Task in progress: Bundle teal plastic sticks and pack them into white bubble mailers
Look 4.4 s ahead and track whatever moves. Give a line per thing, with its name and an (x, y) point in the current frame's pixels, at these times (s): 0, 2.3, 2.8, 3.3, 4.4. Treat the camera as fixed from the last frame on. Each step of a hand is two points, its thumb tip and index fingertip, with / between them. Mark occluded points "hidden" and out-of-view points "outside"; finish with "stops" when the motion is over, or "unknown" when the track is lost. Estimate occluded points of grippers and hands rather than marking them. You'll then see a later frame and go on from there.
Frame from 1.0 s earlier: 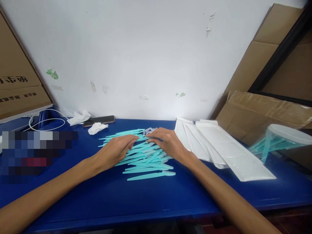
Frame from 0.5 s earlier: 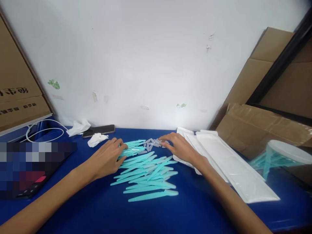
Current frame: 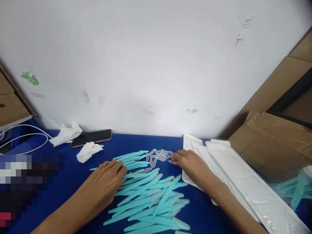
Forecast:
teal plastic stick: (133, 167) (146, 178) (140, 175) hidden hidden
right hand: (175, 161)/(174, 163) (161, 172)/(165, 179) (163, 176)/(159, 180) (173, 168)/(161, 160) (167, 172)/(160, 167)

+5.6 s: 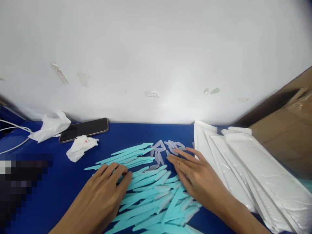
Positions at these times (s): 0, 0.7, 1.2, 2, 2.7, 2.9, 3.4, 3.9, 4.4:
teal plastic stick: (135, 174) (138, 175) (138, 175) (147, 179) (146, 180) (148, 182) (150, 195) hidden hidden
left hand: (114, 182)/(132, 177) (117, 185)/(136, 178) (129, 183)/(136, 172) (134, 193)/(144, 176) (134, 190)/(143, 175) (131, 194)/(145, 179) (139, 202)/(148, 189) (118, 182)/(133, 177) (126, 182)/(136, 172)
right hand: (180, 167)/(166, 158) (179, 169)/(164, 162) (181, 169)/(169, 161) (173, 182)/(165, 173) (174, 183)/(166, 173) (173, 184)/(165, 174) (166, 200)/(157, 191) (172, 184)/(155, 168) (180, 173)/(164, 168)

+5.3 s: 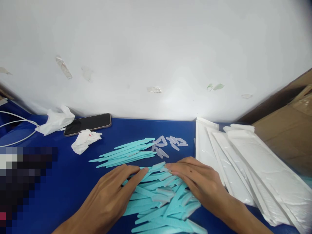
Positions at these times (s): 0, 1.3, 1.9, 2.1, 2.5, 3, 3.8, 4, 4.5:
teal plastic stick: hidden (133, 161) (134, 164) (136, 166) (142, 169) (144, 168) (146, 170) (150, 177) hidden
small translucent cap: hidden (168, 155) (172, 160) (175, 163) (176, 166) (170, 166) (168, 168) (170, 175) hidden
left hand: (125, 182)/(146, 171) (128, 166)/(131, 162) (128, 165)/(129, 165) (129, 167)/(131, 167) (131, 175)/(136, 174) (130, 175)/(137, 172) (127, 177)/(139, 172) (126, 187)/(144, 180) (131, 169)/(137, 166)
right hand: (179, 174)/(167, 168) (181, 164)/(167, 156) (183, 164)/(172, 159) (179, 165)/(178, 164) (179, 164)/(175, 163) (176, 168)/(173, 164) (177, 169)/(174, 164) (170, 179)/(167, 173) (172, 177)/(162, 162)

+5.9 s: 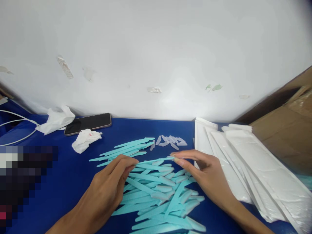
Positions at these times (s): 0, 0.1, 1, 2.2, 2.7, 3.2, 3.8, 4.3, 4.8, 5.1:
teal plastic stick: hidden hidden hidden (141, 167) (146, 168) (149, 172) hidden hidden hidden hidden
teal plastic stick: hidden hidden hidden hidden hidden (120, 155) (120, 155) (123, 155) (120, 158) (121, 163)
right hand: (178, 158)/(175, 157) (180, 157)/(177, 155) (173, 168)/(165, 160) (185, 164)/(169, 161) (178, 163)/(169, 160) (178, 169)/(168, 168) (172, 167)/(167, 144) (185, 154)/(178, 149) (193, 164)/(171, 153) (184, 162)/(169, 153)

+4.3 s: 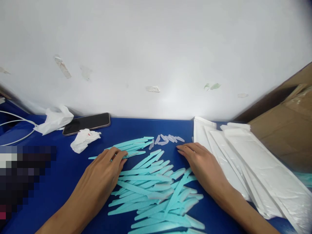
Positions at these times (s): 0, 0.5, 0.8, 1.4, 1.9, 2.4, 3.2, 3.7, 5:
teal plastic stick: (122, 154) (120, 157) (121, 163) (143, 171) (146, 171) hidden hidden hidden hidden
teal plastic stick: hidden hidden hidden (121, 159) (121, 159) (121, 159) (126, 155) (138, 159) (151, 178)
left hand: (125, 160)/(126, 155) (120, 162)/(123, 159) (121, 164)/(127, 158) (125, 179)/(140, 167) (128, 184)/(145, 172) (128, 162)/(131, 159) (110, 166)/(123, 160) (131, 166)/(136, 157) (137, 186)/(152, 172)
right hand: (184, 153)/(177, 148) (192, 162)/(170, 152) (183, 161)/(168, 152) (178, 170)/(165, 168) (178, 174)/(163, 172) (173, 168)/(164, 160) (190, 159)/(171, 146) (189, 161)/(169, 151) (172, 183)/(160, 180)

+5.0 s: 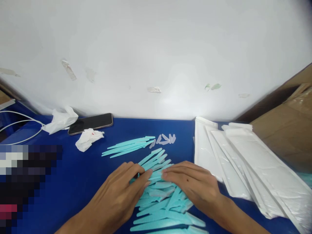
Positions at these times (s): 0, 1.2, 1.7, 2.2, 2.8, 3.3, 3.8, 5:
teal plastic stick: hidden (137, 154) (147, 164) (147, 166) (144, 178) stops
teal plastic stick: hidden hidden hidden hidden (129, 149) (128, 148) (140, 158) (157, 168)
small translucent cap: hidden (173, 150) (169, 161) (168, 163) hidden hidden hidden hidden
small translucent cap: hidden (172, 145) (172, 145) (172, 145) (170, 145) (171, 147) (172, 154) hidden
left hand: (139, 183)/(153, 170) (129, 160)/(134, 154) (136, 170)/(146, 162) (136, 169)/(145, 165) (126, 156)/(129, 152) (125, 155)/(129, 149) (127, 164)/(138, 159) (127, 157)/(131, 154)
right hand: (173, 181)/(161, 177) (184, 156)/(174, 149) (180, 164)/(171, 163) (180, 166)/(172, 166) (175, 158)/(166, 144) (190, 158)/(169, 147) (181, 157)/(173, 154) (174, 163)/(163, 145)

